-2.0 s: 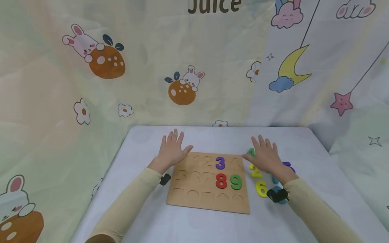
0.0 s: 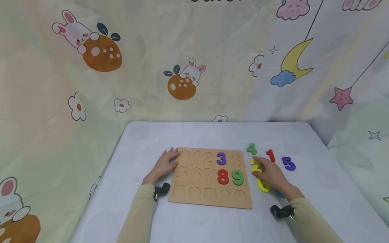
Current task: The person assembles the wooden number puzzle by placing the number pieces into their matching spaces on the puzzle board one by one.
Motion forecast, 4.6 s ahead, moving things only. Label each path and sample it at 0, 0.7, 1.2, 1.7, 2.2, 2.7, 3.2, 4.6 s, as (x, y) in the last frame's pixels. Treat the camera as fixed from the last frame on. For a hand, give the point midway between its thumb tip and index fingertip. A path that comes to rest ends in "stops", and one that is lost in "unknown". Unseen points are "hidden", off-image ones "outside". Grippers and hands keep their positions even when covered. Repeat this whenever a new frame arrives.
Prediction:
yellow number 2 piece: (257, 166) (244, 162) (228, 160) (214, 159) (211, 158) stops
right hand: (255, 166) (242, 161) (226, 160) (212, 159) (209, 159) (207, 159) (209, 158) (236, 145)

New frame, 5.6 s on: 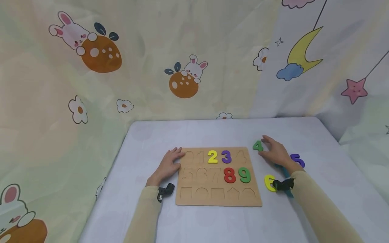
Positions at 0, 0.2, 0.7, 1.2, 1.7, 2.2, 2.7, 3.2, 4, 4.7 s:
green number 4 piece: (258, 146) (258, 146) (258, 146) (257, 145) (258, 146) (255, 147) (249, 153) (243, 156) (241, 160) (241, 160)
right hand: (263, 145) (263, 144) (261, 144) (260, 144) (261, 145) (257, 147) (251, 152) (244, 156) (242, 159) (242, 159)

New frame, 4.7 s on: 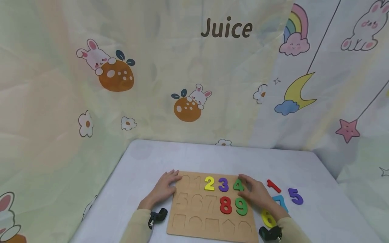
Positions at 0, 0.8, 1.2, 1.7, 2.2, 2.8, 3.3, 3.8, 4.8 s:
right hand: (239, 184) (241, 183) (242, 184) (243, 184) (253, 184) (274, 191) (281, 200) stops

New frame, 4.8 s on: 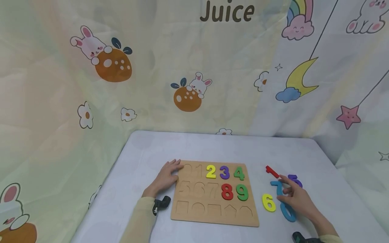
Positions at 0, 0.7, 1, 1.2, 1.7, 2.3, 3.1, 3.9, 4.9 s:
blue number 7 piece: (277, 187) (266, 179) (254, 179) (248, 180) (238, 181) (227, 181) (216, 188) stops
right hand: (281, 189) (268, 180) (257, 180) (250, 181) (239, 182) (229, 183) (217, 188) (214, 189) (213, 190)

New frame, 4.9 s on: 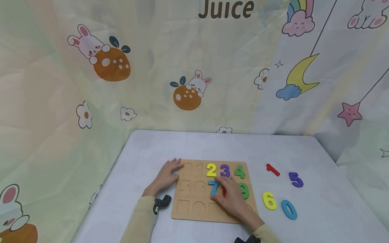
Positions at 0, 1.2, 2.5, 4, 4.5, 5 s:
red number 1 piece: (273, 169) (273, 169) (272, 170) (266, 170) (253, 170) (243, 170)
right hand: (214, 188) (255, 174) (275, 173) (267, 170) (255, 169) (244, 170)

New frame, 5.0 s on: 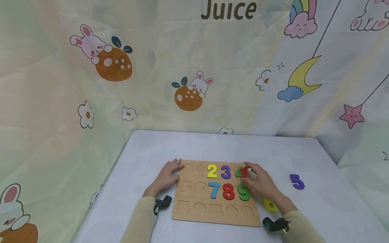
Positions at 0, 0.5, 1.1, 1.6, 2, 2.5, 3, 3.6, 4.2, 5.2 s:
red number 1 piece: (244, 171) (232, 171) (219, 171) (211, 171) (205, 171) (202, 170) stops
right hand: (245, 172) (232, 171) (219, 171) (211, 171) (205, 171) (202, 170) (200, 171) (203, 170) (215, 171) (262, 183)

